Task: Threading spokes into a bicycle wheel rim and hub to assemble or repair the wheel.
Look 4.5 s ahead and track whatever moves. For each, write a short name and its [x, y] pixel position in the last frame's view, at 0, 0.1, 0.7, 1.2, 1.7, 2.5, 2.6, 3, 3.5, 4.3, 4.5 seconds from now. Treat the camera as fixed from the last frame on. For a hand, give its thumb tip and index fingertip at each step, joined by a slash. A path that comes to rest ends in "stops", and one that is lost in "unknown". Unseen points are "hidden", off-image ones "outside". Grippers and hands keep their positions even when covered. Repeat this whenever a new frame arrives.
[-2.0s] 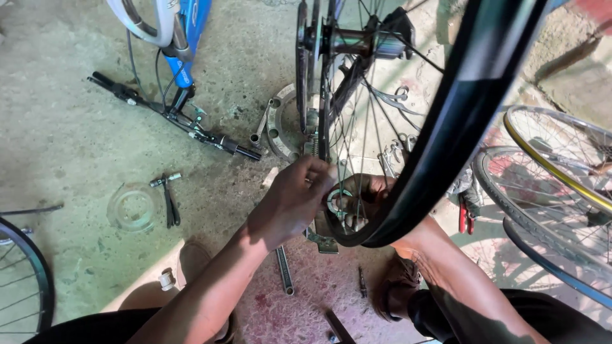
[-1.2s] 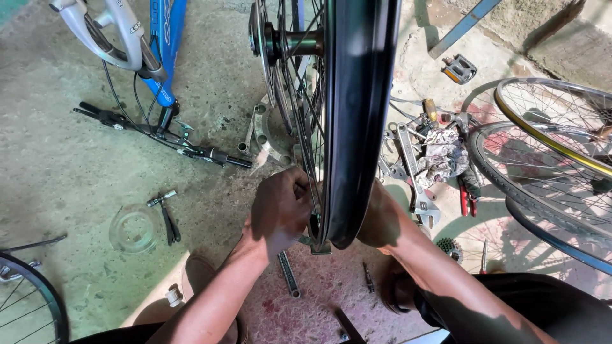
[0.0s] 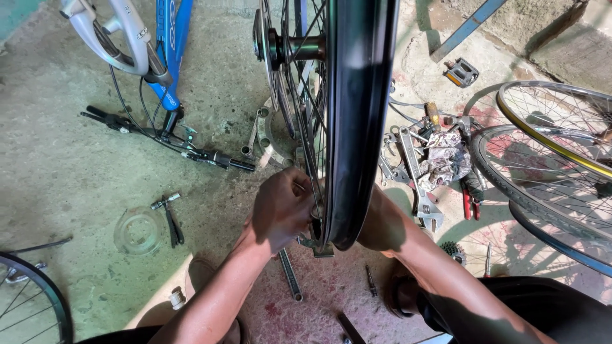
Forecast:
black bicycle wheel with disc hub: [335, 115] [330, 115] [317, 118] [326, 115] [346, 114] [354, 113] [355, 112] [341, 115] [330, 114] [335, 113] [344, 114]
small round metal spoke wrench: hidden hidden hidden hidden hidden [323, 210] [324, 210] [315, 209] [313, 201] stops
left hand: [316, 181]/[314, 190] [309, 173]/[308, 180] [310, 179]/[314, 179] [316, 176]/[316, 175] [321, 172]/[314, 177] [323, 167]/[313, 175] [323, 168]/[312, 177] [306, 168]/[310, 176] [309, 169]/[319, 177] [311, 172]/[314, 191] [311, 171]/[312, 188]
right hand: [351, 183]/[352, 180] [351, 184]/[352, 181] [357, 188]/[358, 185] [353, 194]/[354, 191] [344, 192]/[344, 188] [337, 192]/[337, 189] [337, 192]/[337, 189] [342, 193]/[342, 190] [348, 194]/[348, 191] [345, 194]/[343, 191] [342, 194]/[340, 191]

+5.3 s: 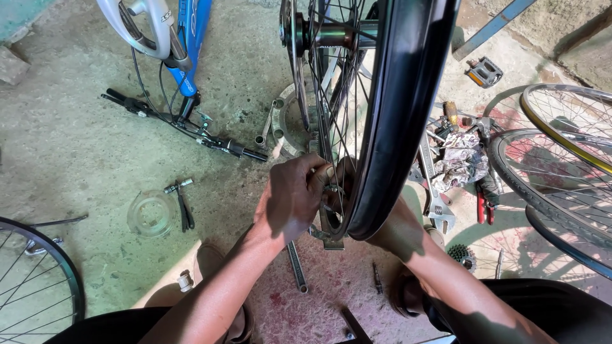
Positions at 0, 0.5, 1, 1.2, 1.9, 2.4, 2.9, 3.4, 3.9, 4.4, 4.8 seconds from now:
black bicycle wheel with disc hub: [371, 110] [365, 107] [359, 109] [360, 110] [348, 109] [348, 107] [353, 109] [350, 110] [357, 111] [357, 109] [375, 105]
small round metal spoke wrench: [333, 195] hidden hidden hidden hidden hidden [331, 189] [330, 190] [329, 191] [332, 191] [343, 183]
left hand: [332, 162]/[330, 173] [315, 156]/[323, 160] [329, 178]/[323, 152] [330, 182]/[323, 157] [328, 185]/[327, 161] [327, 183]/[327, 167] [325, 173]/[334, 173] [325, 174]/[328, 182] [323, 174]/[328, 177] [329, 166]/[323, 161] [330, 174]/[337, 176]
right hand: [353, 191]/[351, 187] [357, 194]/[355, 190] [356, 195]/[354, 191] [354, 198]/[351, 194] [357, 207]/[354, 203] [362, 205]/[358, 201] [357, 203]/[353, 199] [359, 201]/[354, 198] [359, 199]/[354, 196] [361, 198]/[356, 195] [354, 191]/[349, 189]

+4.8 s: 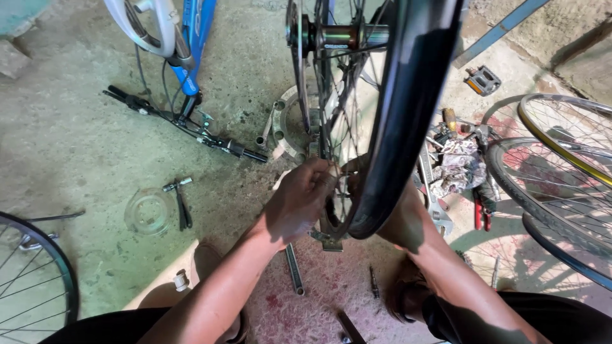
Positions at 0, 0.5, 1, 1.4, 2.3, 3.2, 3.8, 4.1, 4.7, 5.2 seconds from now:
black bicycle wheel with disc hub: [376, 108] [386, 111] [378, 114] [378, 115] [367, 111] [366, 117] [357, 117] [366, 118] stops
small round metal spoke wrench: [342, 185] [342, 194] [340, 199] hidden hidden hidden hidden hidden hidden hidden
left hand: [330, 174]/[337, 177] [335, 175]/[332, 179] [340, 172]/[328, 176] [341, 176]/[327, 179] [344, 171]/[345, 178] [331, 172]/[332, 180] [334, 172]/[327, 172] [336, 167]/[330, 160] [336, 169]/[331, 164] [343, 168]/[337, 166]
right hand: [353, 194]/[348, 191] [350, 192]/[344, 189] [354, 192]/[348, 189] [355, 193]/[348, 191] [357, 199]/[344, 201] [351, 182]/[350, 196] [352, 179]/[352, 192] [350, 180]/[350, 193] [351, 178]/[351, 191] [357, 176]/[357, 190]

